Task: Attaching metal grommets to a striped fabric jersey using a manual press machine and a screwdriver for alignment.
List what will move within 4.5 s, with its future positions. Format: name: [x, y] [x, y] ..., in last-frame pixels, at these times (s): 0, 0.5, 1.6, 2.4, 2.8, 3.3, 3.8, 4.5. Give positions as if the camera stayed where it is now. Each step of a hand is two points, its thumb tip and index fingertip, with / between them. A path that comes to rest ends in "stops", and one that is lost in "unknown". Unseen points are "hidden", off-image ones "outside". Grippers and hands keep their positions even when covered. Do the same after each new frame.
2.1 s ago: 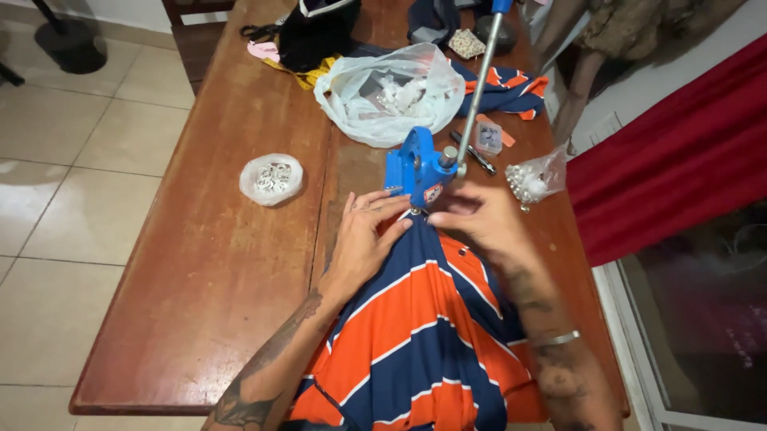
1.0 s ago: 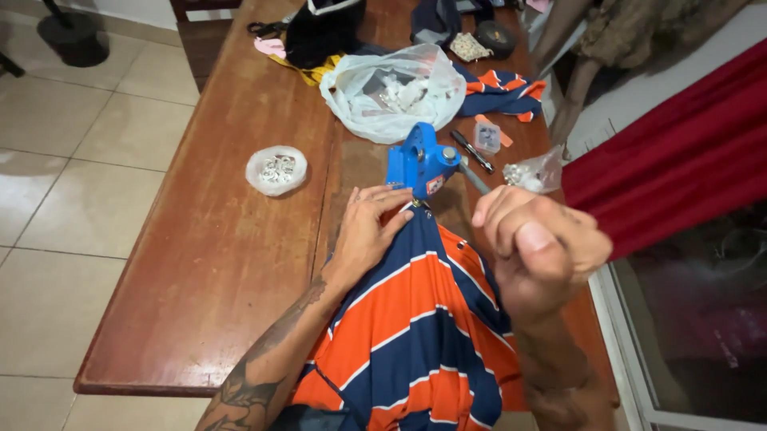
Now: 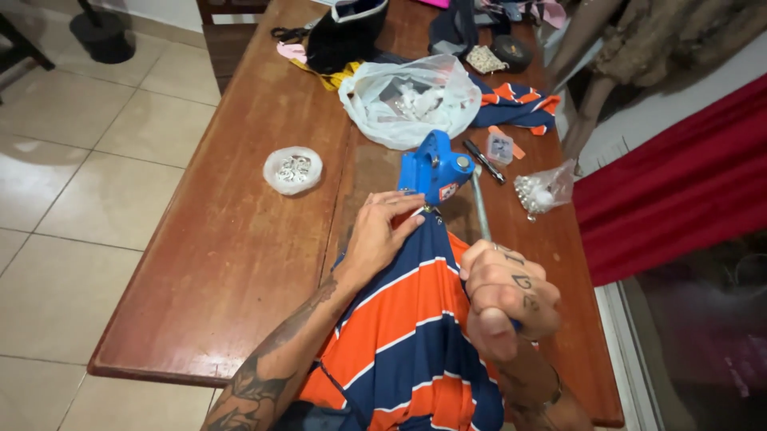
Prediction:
orange and navy striped jersey: [407, 329] [406, 329] [415, 332] [425, 321] [424, 320] [417, 355] [423, 391] [463, 356]
metal press lever with blue grip: [487, 237] [484, 241] [508, 226] [507, 87] stops
left hand: [421, 216]/[424, 199] [420, 215]/[424, 198] [421, 219]/[425, 203] [404, 204]/[406, 187] [400, 188]/[401, 199] [406, 265]/[393, 261] [402, 364]/[392, 357] [425, 265]/[422, 280]
right hand: [489, 309]/[483, 312] [482, 314]/[477, 316] [523, 275]/[490, 280] [511, 109]/[502, 119] [455, 205]/[446, 210] [461, 273]/[469, 268] [491, 339]/[472, 353] [540, 257]/[537, 247]

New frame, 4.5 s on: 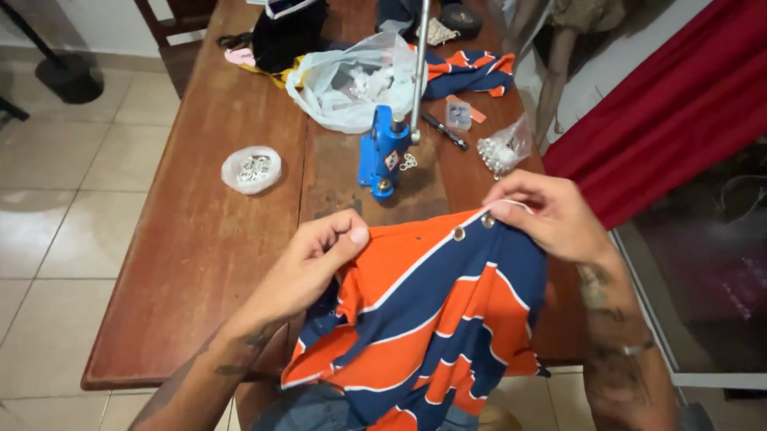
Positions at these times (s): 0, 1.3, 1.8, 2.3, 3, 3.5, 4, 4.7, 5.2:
orange and navy striped jersey: [419, 311] [410, 306] [385, 306] [388, 304] [389, 305] [385, 293] stops
silver metal grommet: hidden [498, 177] [385, 182] stops
left hand: [367, 231]/[369, 246] [359, 230]/[357, 228] [358, 228]/[356, 227] [357, 227]/[356, 227] [355, 215]/[358, 217] [354, 176]/[356, 181] [352, 180]/[354, 186] [358, 187]/[356, 191] [357, 186]/[356, 190]
right hand: [484, 207]/[480, 198] [497, 181]/[501, 172] [386, 182]/[391, 175] [416, 178]/[423, 163] [403, 205]/[401, 199] [404, 180]/[406, 184] [394, 177]/[397, 176] [420, 161]/[432, 151] [439, 163]/[442, 155]

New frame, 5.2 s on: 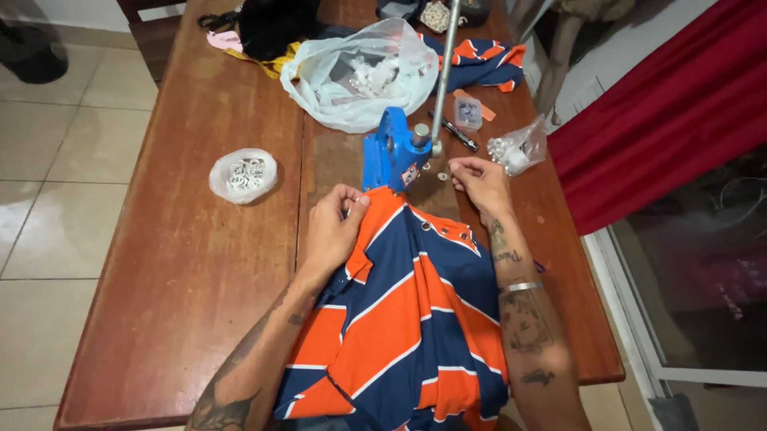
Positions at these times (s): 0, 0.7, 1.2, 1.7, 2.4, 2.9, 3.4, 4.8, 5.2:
orange and navy striped jersey: [393, 314] [396, 318] [389, 317] [393, 316] [401, 320] [411, 320] [408, 319] [393, 319] [392, 317]
metal press lever with blue grip: [448, 54] [448, 54] [448, 54] [448, 54] [448, 54] [456, 41] hidden [448, 234] [443, 239]
thin silver washer ring: [442, 176] [445, 174] [401, 195] stops
left hand: [365, 200]/[363, 203] [365, 200]/[364, 203] [365, 200]/[364, 204] [366, 199]/[365, 202] [368, 203]/[369, 202] [407, 203]/[399, 177] [405, 203]/[397, 189] stops
right hand: [449, 171]/[452, 162] [455, 177]/[456, 172] [407, 196]/[403, 196] [399, 204]/[407, 193] [469, 77]/[468, 57] outside unknown

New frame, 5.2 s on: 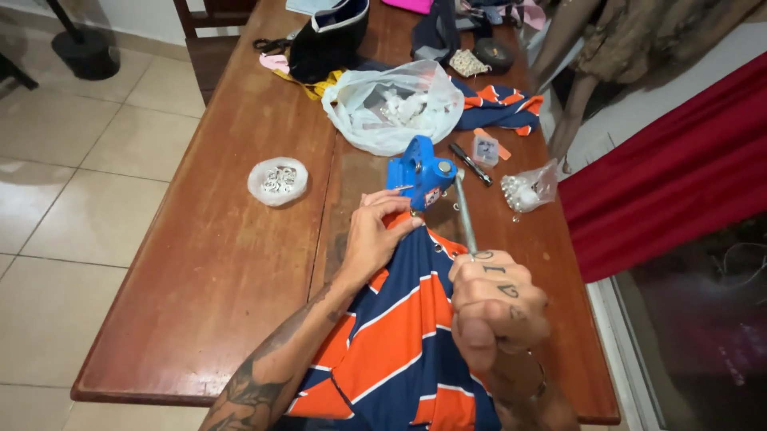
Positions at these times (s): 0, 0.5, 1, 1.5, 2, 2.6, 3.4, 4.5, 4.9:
orange and navy striped jersey: [398, 329] [402, 333] [404, 333] [416, 334] [414, 330] [410, 319] [435, 373] [438, 380] [423, 354]
metal press lever with blue grip: [471, 239] [469, 253] [473, 258] [521, 135] [488, 86] [486, 98] stops
silver metal grommet: [416, 218] [416, 218] [416, 218] [416, 218] [416, 218] [416, 215] [471, 288] [448, 288] [432, 277]
thin silver washer ring: [416, 218] [416, 218] [416, 218] [416, 218] [416, 218] [416, 215] [471, 288] [448, 288] [432, 277]
left hand: [422, 220]/[415, 207] [421, 222]/[415, 211] [421, 223]/[414, 209] [424, 224]/[417, 212] [415, 224]/[408, 198] [382, 201]/[384, 205] [406, 288]/[394, 294] [389, 294]/[379, 299] [383, 257]/[374, 257]
right hand: [470, 324]/[479, 330] [466, 359]/[473, 341] [462, 333]/[473, 340] [585, 10]/[549, 66] [531, 33]/[511, 18] [439, 214]/[436, 221] [518, 275]/[506, 274] [473, 265]/[470, 270] [462, 260]/[470, 261]

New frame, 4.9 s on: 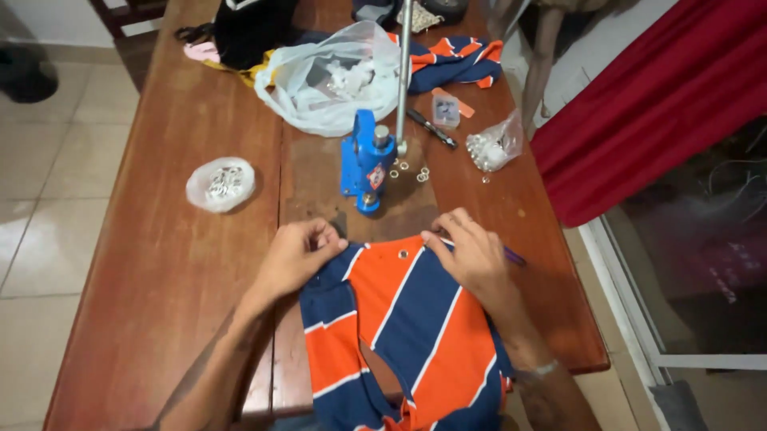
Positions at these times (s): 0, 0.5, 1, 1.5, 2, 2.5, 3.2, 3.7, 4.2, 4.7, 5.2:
silver metal grommet: [485, 180] [485, 180] [479, 181] [493, 187] [507, 193] [540, 187] [533, 167] [369, 197] stops
right hand: [430, 232]/[439, 231] [500, 180]/[505, 171] [479, 180]/[479, 179] [479, 189]/[473, 180] [522, 186]/[530, 176] [540, 188]/[546, 187] [529, 170]/[541, 162] [373, 197]/[384, 187] [391, 206]/[400, 187] [450, 171]/[453, 165] [429, 170]/[433, 166]

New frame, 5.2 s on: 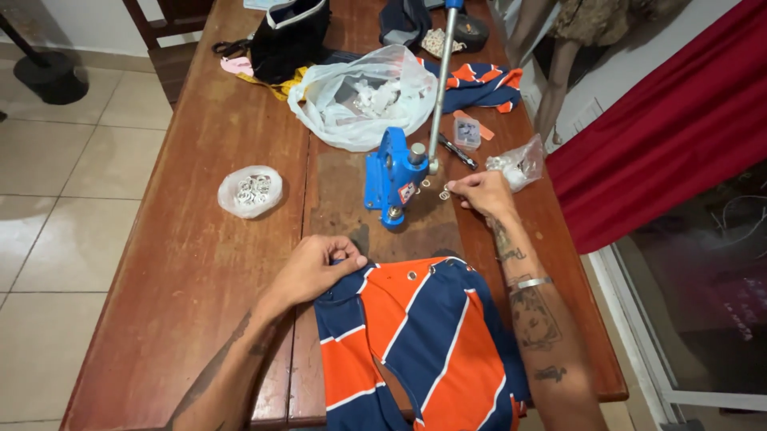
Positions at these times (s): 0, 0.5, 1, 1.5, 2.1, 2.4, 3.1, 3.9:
orange and navy striped jersey: [419, 345] [412, 346] [418, 349] [415, 324] [408, 317] [407, 314] [405, 322] [414, 327]
thin silver washer ring: [447, 187] [406, 212] hidden hidden hidden hidden hidden [428, 230]
left hand: [362, 263]/[356, 266] [362, 264]/[357, 266] [367, 257]/[364, 254] [367, 200]/[360, 204] [364, 198]/[358, 200] [366, 201]/[359, 204] [397, 218]/[393, 202] [396, 223]/[391, 207]
right hand: [449, 186]/[453, 183] [409, 215]/[411, 211] [427, 236]/[423, 227] [416, 208]/[413, 211] [404, 203]/[409, 201] [404, 204]/[412, 203] [404, 207]/[413, 202] [435, 216]/[451, 205]

